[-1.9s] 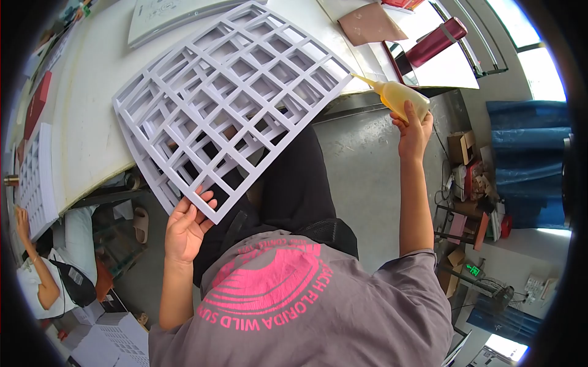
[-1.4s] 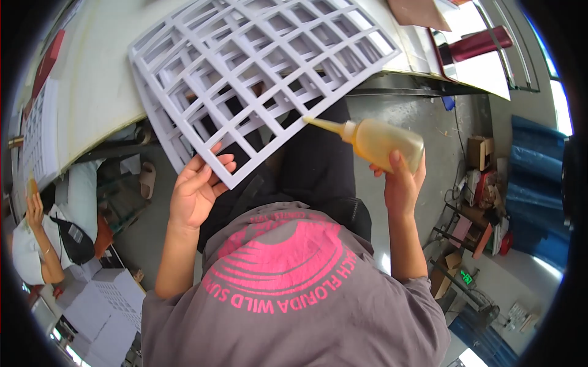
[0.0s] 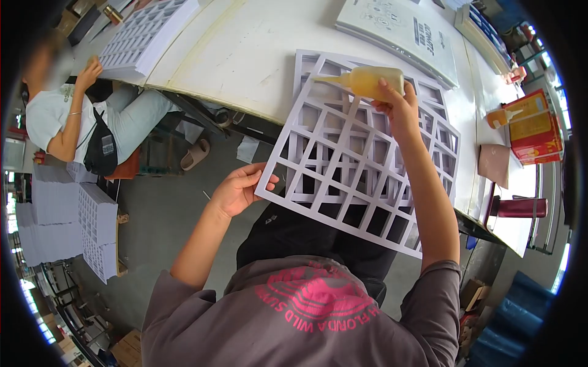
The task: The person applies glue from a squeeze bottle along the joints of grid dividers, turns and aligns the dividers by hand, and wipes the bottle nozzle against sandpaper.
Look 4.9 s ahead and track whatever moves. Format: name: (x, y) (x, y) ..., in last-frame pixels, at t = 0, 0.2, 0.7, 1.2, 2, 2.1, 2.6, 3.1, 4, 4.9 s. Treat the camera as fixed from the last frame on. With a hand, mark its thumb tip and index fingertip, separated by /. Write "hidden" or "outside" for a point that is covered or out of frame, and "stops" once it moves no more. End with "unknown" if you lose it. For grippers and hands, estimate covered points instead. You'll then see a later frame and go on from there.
yellow glue squeeze bottle: (374, 83) (377, 71) (365, 96) (319, 189) (399, 109) (385, 129) (374, 163) (442, 123) (436, 177) (396, 214)
white grid divider: (360, 151) (361, 148) (357, 149) (356, 145) (339, 151) (339, 151) (339, 146) (342, 138) (344, 127) (341, 135)
left hand: (259, 172)/(272, 165) (259, 173)/(272, 166) (259, 173)/(272, 166) (251, 165)/(266, 159) (256, 180)/(262, 165) (257, 180)/(264, 165) (253, 163)/(257, 151) (268, 164)/(275, 155) (248, 149)/(255, 133) (269, 165)/(275, 149)
right hand: (384, 80)/(388, 81) (386, 69)/(392, 70) (375, 93)/(378, 90) (335, 186)/(336, 167) (409, 111)/(411, 108) (396, 130)/(400, 124) (394, 162)/(386, 155) (454, 127)/(453, 130) (452, 183)/(444, 172) (405, 221)/(412, 205)

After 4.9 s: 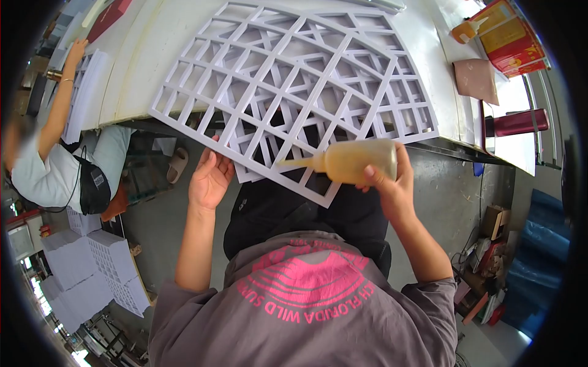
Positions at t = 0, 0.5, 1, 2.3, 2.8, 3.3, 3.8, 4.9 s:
yellow glue squeeze bottle: (356, 161) (447, 102) (427, 135) (462, 105) (476, 111) (474, 108) (456, 112) (308, 139)
white grid divider: (271, 96) (259, 88) (261, 90) (249, 86) (260, 6) outside stops
reddish-brown sandpaper sheet: (476, 80) (476, 80) (476, 80) (476, 80) (476, 80) (476, 80) (476, 80) (419, 62)
left hand: (211, 154)/(215, 136) (194, 138)/(202, 124) (198, 150)/(208, 135) (186, 139)/(191, 119) (205, 62)/(206, 42) outside (469, 144)/(463, 88) (333, 162)/(320, 108)
right hand: (366, 167)/(376, 146) (459, 106)/(458, 105) (440, 136)/(440, 131) (478, 113)/(463, 103) (486, 126)/(475, 107) (484, 122)/(473, 110) (471, 128)/(442, 115) (436, 75)/(447, 62)

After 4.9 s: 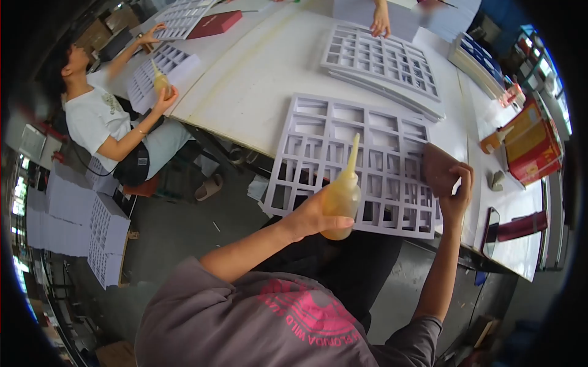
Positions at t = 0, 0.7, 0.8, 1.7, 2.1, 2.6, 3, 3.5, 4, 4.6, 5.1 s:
yellow glue squeeze bottle: (341, 204) (335, 224) (334, 223) (360, 230) (352, 217) (331, 211) (253, 170) (244, 115) (249, 113) (250, 116) (258, 109)
reddish-brown sandpaper sheet: (439, 169) (347, 188) (346, 190) (371, 172) (361, 160) (348, 146) (396, 148) (466, 175) (471, 170) stops
left hand: (352, 223)/(355, 186) (338, 250)/(333, 216) (337, 246)/(328, 213) (357, 218)/(382, 233) (357, 222)/(358, 217) (318, 199)/(342, 207) (262, 176)/(258, 158) (257, 119)/(234, 109) (265, 118)/(238, 111) (266, 119)/(238, 111) (269, 121)/(244, 104)
right hand: (445, 181)/(455, 171) (381, 186)/(376, 171) (373, 189)/(376, 169) (411, 178)/(404, 166) (397, 144)/(395, 141) (371, 123)/(372, 116) (434, 114)/(433, 109) (474, 212)/(473, 213) (477, 204)/(489, 209) (466, 195)/(481, 190) (453, 203)/(457, 201)

